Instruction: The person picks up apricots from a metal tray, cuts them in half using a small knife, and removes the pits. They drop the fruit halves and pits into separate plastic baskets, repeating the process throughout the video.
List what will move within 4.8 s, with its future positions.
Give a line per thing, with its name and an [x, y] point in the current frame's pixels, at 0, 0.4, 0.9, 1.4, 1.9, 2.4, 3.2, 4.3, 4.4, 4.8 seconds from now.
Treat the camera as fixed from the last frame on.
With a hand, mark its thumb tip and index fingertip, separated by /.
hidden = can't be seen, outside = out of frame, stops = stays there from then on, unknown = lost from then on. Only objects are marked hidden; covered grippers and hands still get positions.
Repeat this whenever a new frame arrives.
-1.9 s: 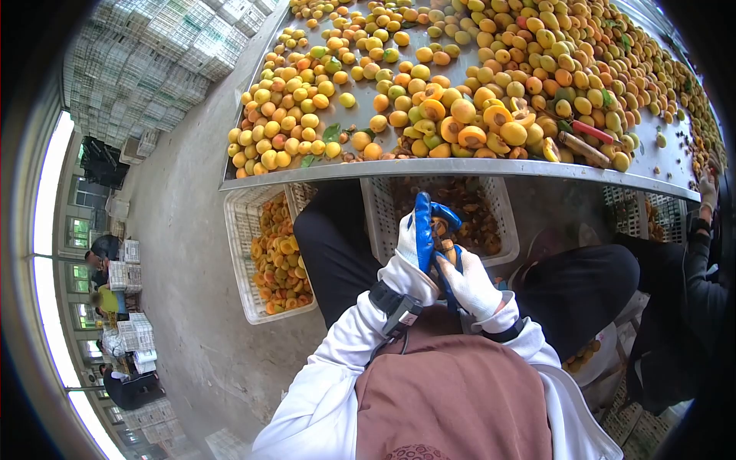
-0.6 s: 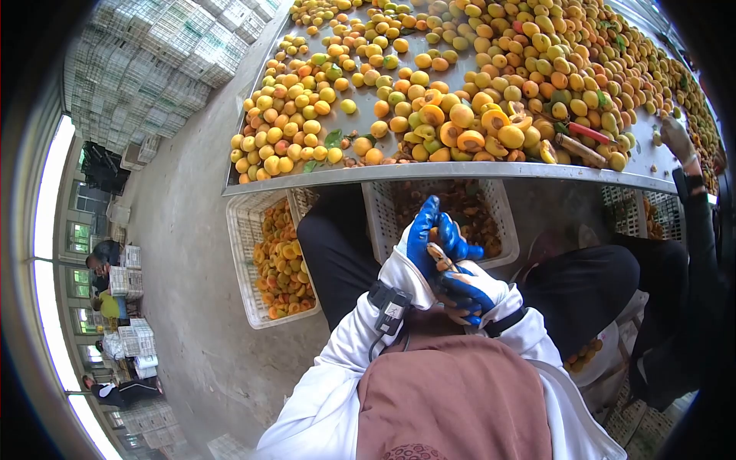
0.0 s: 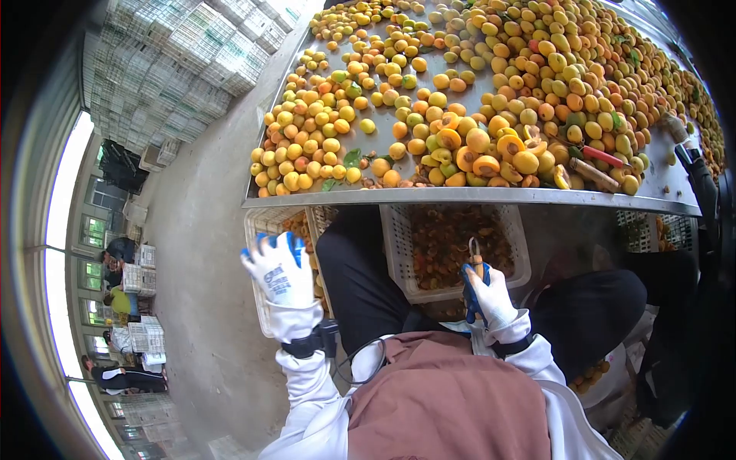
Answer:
wooden-handled pitting knife: [476, 260] [467, 261] [468, 259] [447, 272] [451, 273] [447, 278] [467, 260] [466, 262] [461, 264] [468, 261]
apricot half: [449, 139] [449, 139] [435, 133] [428, 242] [443, 252] [442, 261] hidden hidden hidden hidden
apricot half: [440, 155] [440, 155] [440, 155] [440, 155] [440, 155] [440, 155] [440, 155] [439, 206] [444, 222] [458, 240]
left hand: [297, 245]/[285, 235] [419, 157]/[408, 132] [440, 136]/[428, 120] [413, 226]/[436, 224] [431, 236]/[450, 239] [438, 238]/[452, 257] [331, 239]/[323, 224] [424, 211]/[436, 194] [432, 226]/[442, 205] [449, 247]/[463, 226]
right hand: [466, 268]/[468, 280] [458, 273]/[459, 278] [459, 273]/[461, 275] [442, 289]/[441, 283] [444, 285]/[443, 282] [447, 287]/[447, 299] [458, 272]/[459, 282] [457, 280]/[457, 273] [454, 281]/[452, 271] [459, 271]/[456, 268]

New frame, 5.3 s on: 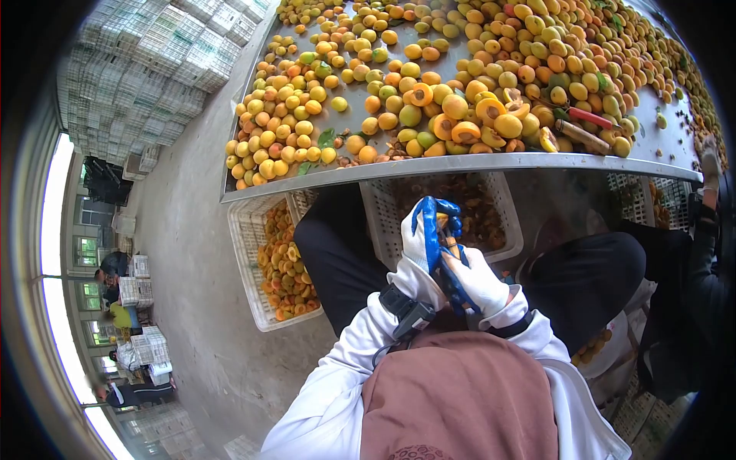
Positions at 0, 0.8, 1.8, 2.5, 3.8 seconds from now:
wooden-handled pitting knife: [451, 243] [445, 252] [442, 262] [468, 233] [454, 242]
apricot half: [442, 222] [437, 234] [434, 237] hidden hidden
apricot half: [444, 128] [444, 128] [444, 128] [444, 128] [416, 134]
left hand: [428, 199]/[452, 211] [427, 207]/[446, 221] [435, 201]/[444, 225] [426, 206]/[430, 209] [426, 141]/[418, 116]
right hand: [444, 250]/[439, 259] [441, 262]/[440, 281] [439, 278]/[429, 258] [459, 248]/[457, 251] [445, 259]/[445, 249]

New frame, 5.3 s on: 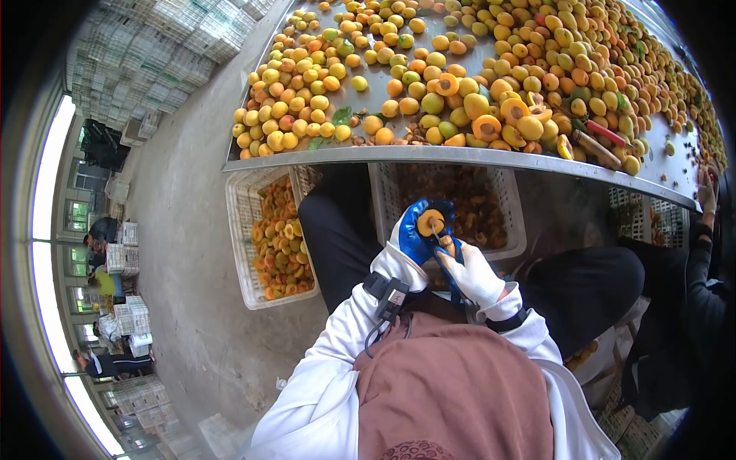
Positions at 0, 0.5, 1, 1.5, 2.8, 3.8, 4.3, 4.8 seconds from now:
wooden-handled pitting knife: [445, 240] [446, 240] [451, 238] [447, 247] [446, 272] [471, 229] [480, 224] [454, 234]
apricot half: [430, 222] [438, 223] [442, 219] [438, 226] [455, 227] hidden hidden hidden
apricot half: [446, 84] [446, 84] [446, 84] [446, 84] [446, 84] [449, 83] [418, 153] [441, 218]
left hand: [417, 200]/[442, 199] [422, 195]/[449, 212] [425, 187]/[457, 211] [429, 187]/[448, 221] [456, 191]/[469, 218] [441, 90]/[451, 62] [409, 143]/[424, 134] [430, 194]/[455, 199]
right hand: [439, 254]/[437, 249] [438, 252]/[437, 252] [448, 245]/[442, 259] [442, 256]/[440, 273] [451, 294]/[438, 290] [460, 240]/[462, 244] [466, 238]/[468, 228] [448, 250]/[446, 242]

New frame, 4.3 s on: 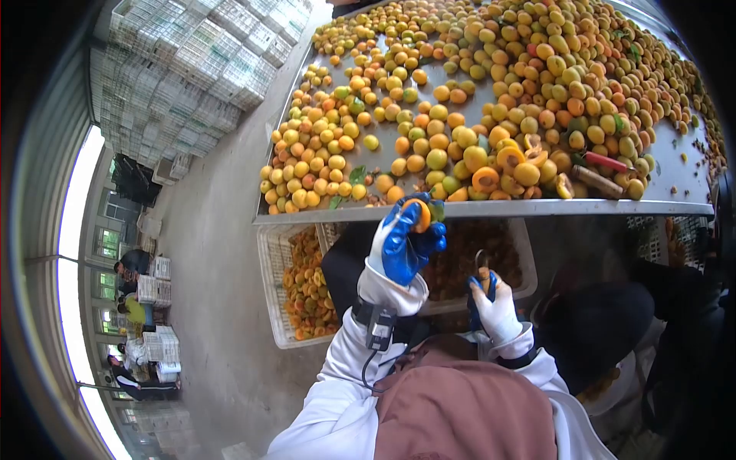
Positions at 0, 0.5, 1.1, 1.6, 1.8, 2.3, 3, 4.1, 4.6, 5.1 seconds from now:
wooden-handled pitting knife: [483, 271] [458, 283] [459, 291] [463, 285] [460, 289] [465, 294] [490, 272] [490, 274] [480, 279] [478, 280]
apricot half: [417, 215] [444, 270] [454, 273] [452, 270] [450, 273] [460, 278] hidden hidden hidden hidden
apricot half: [485, 179] [485, 179] [485, 179] [485, 179] [485, 179] [485, 179] [485, 179] [468, 180] [455, 248] [467, 260]
green leaf: [437, 210] hidden hidden hidden hidden hidden [417, 231] [488, 212] stops
left hand: [408, 208]/[422, 197] [433, 249]/[457, 252] [445, 251]/[460, 262] [441, 244]/[464, 258] [441, 242]/[461, 261] [457, 241]/[472, 271] [417, 241]/[421, 237] [473, 184]/[463, 157] [443, 234]/[455, 229] [454, 241]/[479, 243]
right hand: [470, 286]/[473, 276] [452, 298]/[452, 290] [453, 304]/[453, 299] [463, 292]/[455, 305] [458, 296]/[456, 309] [464, 303]/[459, 310] [478, 279]/[479, 287] [479, 284]/[478, 283] [471, 293]/[467, 287] [469, 295]/[467, 288]

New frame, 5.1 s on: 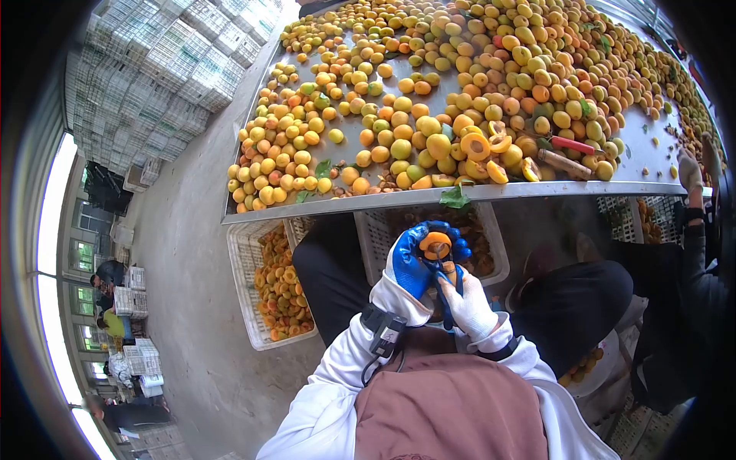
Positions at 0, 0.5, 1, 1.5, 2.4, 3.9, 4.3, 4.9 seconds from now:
wooden-handled pitting knife: [447, 266] [443, 275] [439, 277] [418, 309] [470, 257] [451, 264] [434, 274] [431, 272]
apricot half: [435, 245] [438, 255] [430, 264] [409, 291] [431, 254] hidden hidden hidden
apricot half: hidden hidden hidden hidden hidden [416, 150] [401, 251] [424, 255]
left hand: [420, 226]/[446, 227] [429, 228]/[445, 242] [416, 239]/[440, 253] [393, 261]/[418, 279] [421, 242]/[436, 232] [400, 148]/[418, 132] [386, 233]/[418, 236] [410, 238]/[434, 245]
right hand: [439, 281]/[437, 275] [437, 286]/[428, 289] [430, 290]/[431, 284] [421, 319]/[420, 317] [451, 274]/[455, 267] [443, 276]/[449, 271] [435, 285]/[432, 285] [428, 281]/[422, 288]

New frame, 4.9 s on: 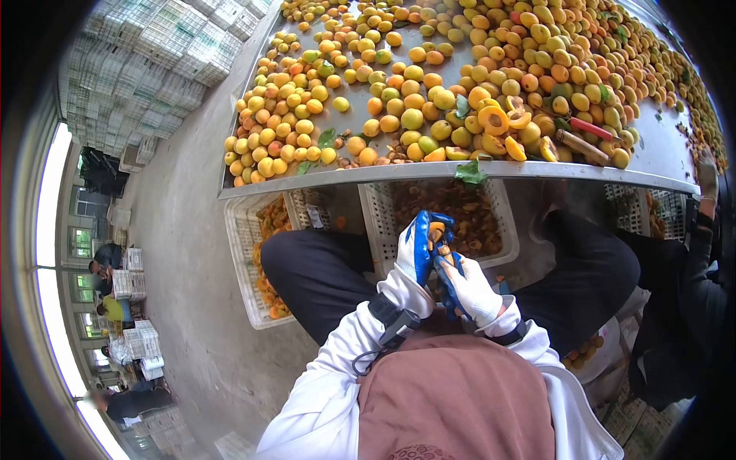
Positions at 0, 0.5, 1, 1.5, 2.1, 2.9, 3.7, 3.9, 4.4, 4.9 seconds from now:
wooden-handled pitting knife: [444, 251] [444, 254] [447, 250] [446, 255] [455, 259] [478, 238] [474, 240] [475, 242] [478, 240] [487, 233]
apricot half: [436, 232] [438, 235] [443, 230] [445, 234] [450, 238] [438, 220] hidden hidden hidden hidden
apricot half: [493, 120] [493, 120] [493, 120] [493, 120] [493, 120] [493, 120] [493, 120] [493, 120] [498, 121] [443, 119]
left hand: [422, 213]/[446, 222] [430, 217]/[446, 227] [430, 211]/[454, 218] [442, 213]/[454, 231] [450, 204]/[460, 229] [432, 192]/[446, 204] [239, 202]/[229, 194] [306, 154]/[295, 136] [491, 128]/[500, 104] [431, 115]/[448, 114]
right hand: [441, 260]/[433, 267] [438, 265]/[434, 267] [442, 262]/[434, 262] [442, 267]/[435, 273] [454, 261]/[454, 274] [470, 244]/[470, 259] [469, 248]/[468, 247] [472, 252]/[472, 244] [472, 248]/[472, 245] [479, 244]/[474, 245]

